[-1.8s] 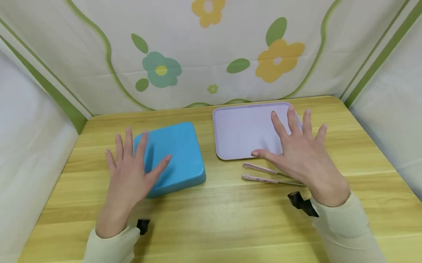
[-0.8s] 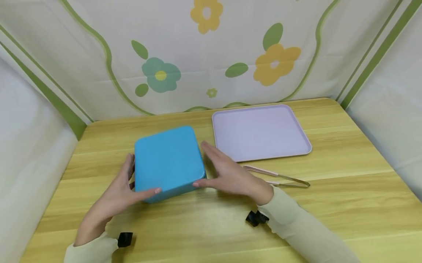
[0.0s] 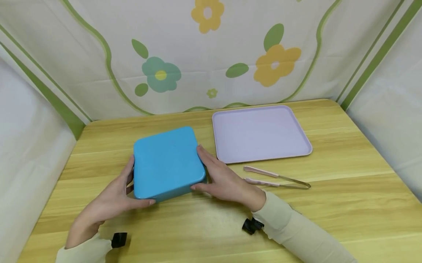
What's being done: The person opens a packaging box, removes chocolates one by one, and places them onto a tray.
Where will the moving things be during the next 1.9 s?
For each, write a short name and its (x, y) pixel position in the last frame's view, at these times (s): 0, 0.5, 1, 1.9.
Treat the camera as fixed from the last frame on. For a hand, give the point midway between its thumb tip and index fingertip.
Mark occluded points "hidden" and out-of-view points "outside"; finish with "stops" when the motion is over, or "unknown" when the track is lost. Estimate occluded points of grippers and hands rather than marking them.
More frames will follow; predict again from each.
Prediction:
blue square tin lid: (169, 161) (168, 161) (165, 161) (155, 137)
left hand: (141, 176) (140, 176) (136, 174) (125, 143)
right hand: (194, 167) (192, 167) (191, 166) (184, 131)

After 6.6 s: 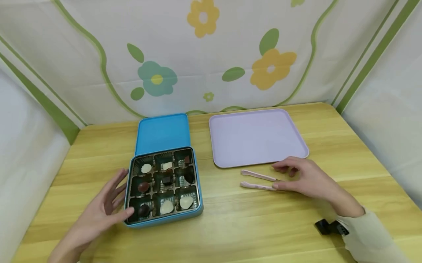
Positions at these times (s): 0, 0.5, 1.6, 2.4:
pink-tipped metal tongs: (274, 184) (275, 184) (225, 153) (206, 150)
left hand: (127, 187) (133, 199) stops
right hand: (274, 178) (274, 187) (225, 158) (199, 155)

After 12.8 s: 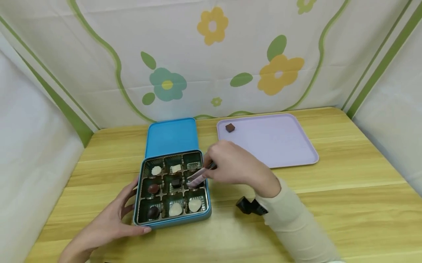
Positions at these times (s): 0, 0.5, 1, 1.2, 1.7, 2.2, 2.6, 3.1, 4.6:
pink-tipped metal tongs: (207, 170) (211, 170) (213, 167) (210, 172) (210, 168) (206, 174) (208, 177) (213, 166) (258, 142)
dark round chocolate: (196, 181) (196, 181) (196, 181) (196, 181) (196, 181) (196, 181) (196, 181) (194, 182) (230, 147)
right hand: (205, 177) (209, 174) (212, 171) (209, 176) (210, 172) (207, 178) (206, 181) (213, 171) (260, 144)

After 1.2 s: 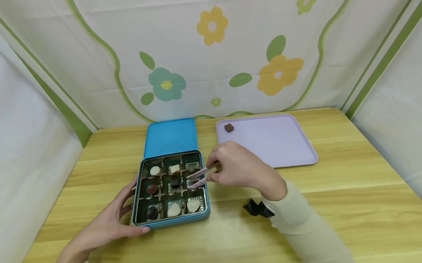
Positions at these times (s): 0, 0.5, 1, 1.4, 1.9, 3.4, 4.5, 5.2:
pink-tipped metal tongs: (209, 172) (209, 168) (204, 174) (206, 177) (212, 166) (257, 143) stops
dark round chocolate: (196, 181) (196, 181) (196, 181) (196, 181) (192, 182) (229, 147) (233, 143) (232, 144)
right hand: (207, 177) (208, 172) (206, 178) (204, 181) (212, 171) (259, 144) stops

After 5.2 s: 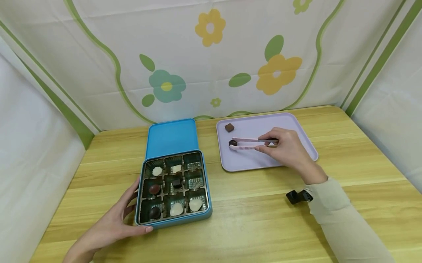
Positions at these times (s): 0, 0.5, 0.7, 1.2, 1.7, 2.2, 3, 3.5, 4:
pink-tipped metal tongs: (258, 144) (259, 142) (259, 141) (258, 142) (259, 140) (245, 149) (209, 192) (216, 182) (229, 175)
white round chocolate: (195, 205) (195, 205) (195, 205) (195, 205) (195, 205) (195, 205) (195, 205) (195, 198) (200, 187)
right hand: (259, 145) (259, 144) (259, 143) (257, 144) (258, 142) (246, 152) (210, 196) (217, 186) (231, 177)

